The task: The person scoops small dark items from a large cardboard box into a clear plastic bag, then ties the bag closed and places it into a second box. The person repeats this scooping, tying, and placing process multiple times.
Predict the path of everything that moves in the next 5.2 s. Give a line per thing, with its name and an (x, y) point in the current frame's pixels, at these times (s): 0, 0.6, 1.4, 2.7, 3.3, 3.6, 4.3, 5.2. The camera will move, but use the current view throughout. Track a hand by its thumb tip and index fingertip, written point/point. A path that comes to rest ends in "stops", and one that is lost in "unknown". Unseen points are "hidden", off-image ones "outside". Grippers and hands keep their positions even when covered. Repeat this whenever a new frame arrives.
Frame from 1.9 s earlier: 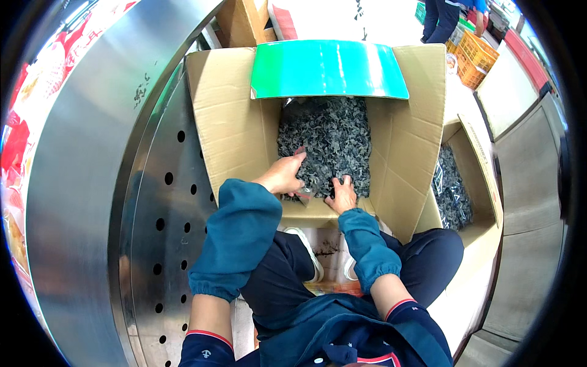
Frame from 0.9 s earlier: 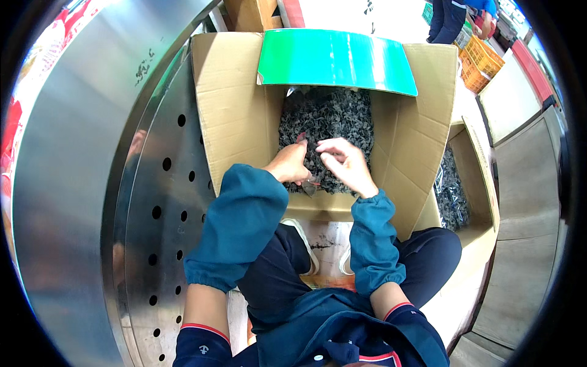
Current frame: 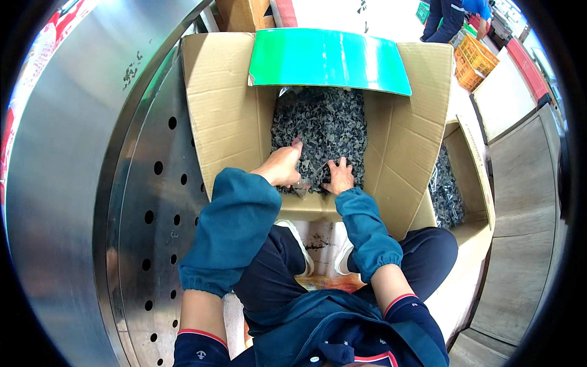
clear plastic bag with red zip strip: (306, 172) (306, 171) (306, 174) (304, 173) (305, 174) (305, 172) (331, 180) (325, 199)
left hand: (293, 175)/(299, 143) (297, 176)/(295, 147) (304, 176)/(304, 157) (295, 175)/(296, 146) (300, 177)/(299, 150) (299, 176)/(299, 154) (328, 189)/(331, 150) (348, 226)/(319, 190)
right hand: (324, 188)/(329, 163) (320, 184)/(327, 166) (305, 162)/(306, 156) (331, 190)/(335, 172) (310, 147)/(316, 140) (312, 155)/(307, 154) (354, 162)/(325, 163) (340, 183)/(326, 182)

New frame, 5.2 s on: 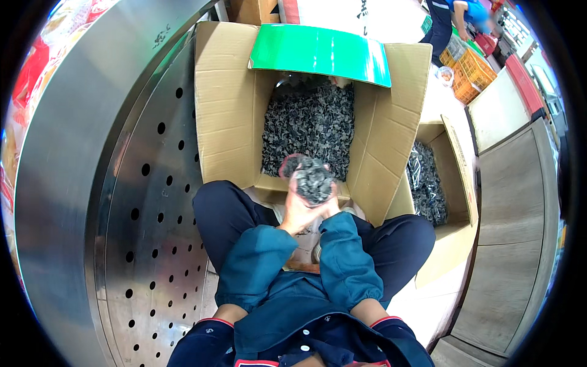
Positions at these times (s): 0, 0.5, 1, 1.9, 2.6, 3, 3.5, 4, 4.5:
clear plastic bag with red zip strip: (311, 181) (295, 175) (312, 177) (305, 188) (304, 188) (307, 183) (307, 179) stops
left hand: (329, 205)/(305, 170) (308, 196)/(302, 179) (279, 175)/(295, 161) (288, 176)/(299, 169) (298, 179)/(305, 171) (282, 180)/(296, 174) (281, 177)/(295, 171) stops
right hand: (327, 169)/(313, 167) (342, 169)/(316, 170) (338, 170)/(311, 164) (326, 168)/(302, 166) (318, 177)/(328, 160) (324, 175)/(322, 166) (331, 170)/(336, 166) (315, 166)/(313, 156) (306, 167)/(293, 150)

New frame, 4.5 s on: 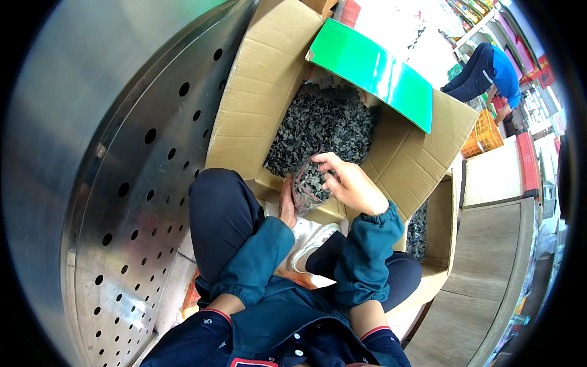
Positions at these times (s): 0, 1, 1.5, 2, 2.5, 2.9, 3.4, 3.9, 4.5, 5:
clear plastic bag with red zip strip: (310, 184) hidden hidden (303, 187) (307, 184) (304, 184) (280, 178) (245, 184) (256, 192) (263, 184)
right hand: (324, 181)/(316, 160) (314, 188)/(337, 176) (309, 183)/(316, 167) (319, 183)/(324, 179) (330, 173)/(333, 166) (330, 175)/(324, 169) (314, 232)/(313, 231) (275, 229)/(282, 214) (269, 224)/(270, 219) (300, 206)/(303, 203)

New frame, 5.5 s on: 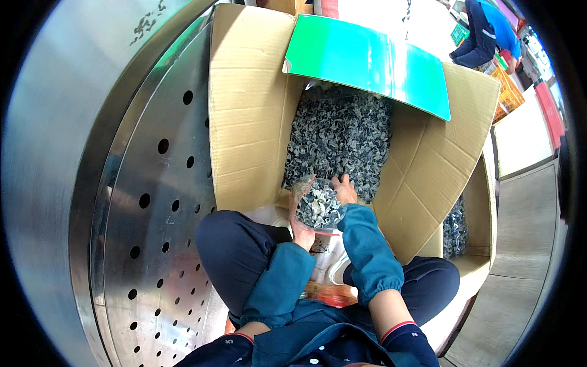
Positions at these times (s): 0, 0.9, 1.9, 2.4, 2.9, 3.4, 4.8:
clear plastic bag with red zip strip: (317, 205) (324, 194) (357, 199) (338, 205) (341, 227) (321, 203) (320, 202)
left hand: (287, 194)/(302, 185) (296, 192)/(313, 182) (362, 235)/(336, 189) (350, 246)/(337, 205) (307, 208)/(339, 196) (343, 233)/(325, 202) (333, 233)/(316, 201)
right hand: (332, 195)/(331, 180) (343, 208)/(332, 188) (359, 201)/(352, 189) (368, 208)/(344, 196) (368, 208)/(340, 202) (353, 210)/(345, 199) (351, 207)/(363, 189)

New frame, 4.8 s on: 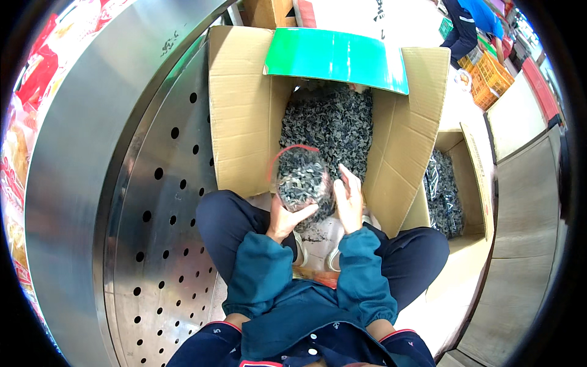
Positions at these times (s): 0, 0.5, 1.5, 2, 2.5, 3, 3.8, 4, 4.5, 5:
clear plastic bag with red zip strip: (302, 181) (317, 196) (315, 205) (319, 199) (325, 191) (322, 183) (326, 187) (327, 187) (330, 182) (320, 183)
left hand: (315, 208)/(299, 181) (326, 222)/(314, 180) (310, 194)/(310, 180) (297, 184)/(302, 172) (304, 182)/(309, 171) (301, 180)/(308, 174) (331, 209)/(311, 173) (331, 208)/(315, 178) (328, 200)/(317, 179) (327, 203)/(317, 184)
right hand: (331, 185)/(342, 169) (349, 180)/(343, 178) (342, 187)/(335, 186) (351, 182)/(345, 182) (358, 179)/(351, 177) (350, 182)/(345, 179) (355, 183)/(351, 180) (354, 182)/(354, 179) (308, 196)/(313, 191) (318, 194)/(321, 191)

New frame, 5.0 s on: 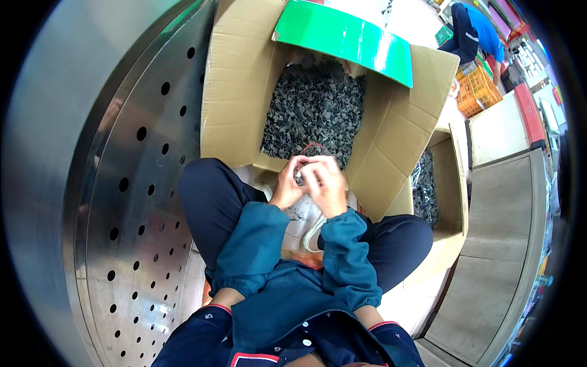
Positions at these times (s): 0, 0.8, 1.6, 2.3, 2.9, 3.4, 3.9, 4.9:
clear plastic bag with red zip strip: (312, 161) (311, 164) (310, 160) (313, 163) (313, 164) (311, 165) (307, 178) (318, 177)
left hand: (314, 181)/(307, 161) (313, 182)/(304, 150) (307, 177)/(320, 159) (298, 164)/(300, 153) (297, 161)/(298, 149) (291, 152)/(296, 150) (301, 158)/(304, 154) (295, 158)/(299, 150)
right hand: (311, 171)/(314, 169) (335, 164)/(332, 159) (331, 163)/(329, 159) (338, 162)/(335, 159) (339, 162)/(338, 159) (342, 163)/(340, 160) (308, 155)/(309, 149) (374, 158)/(370, 157)

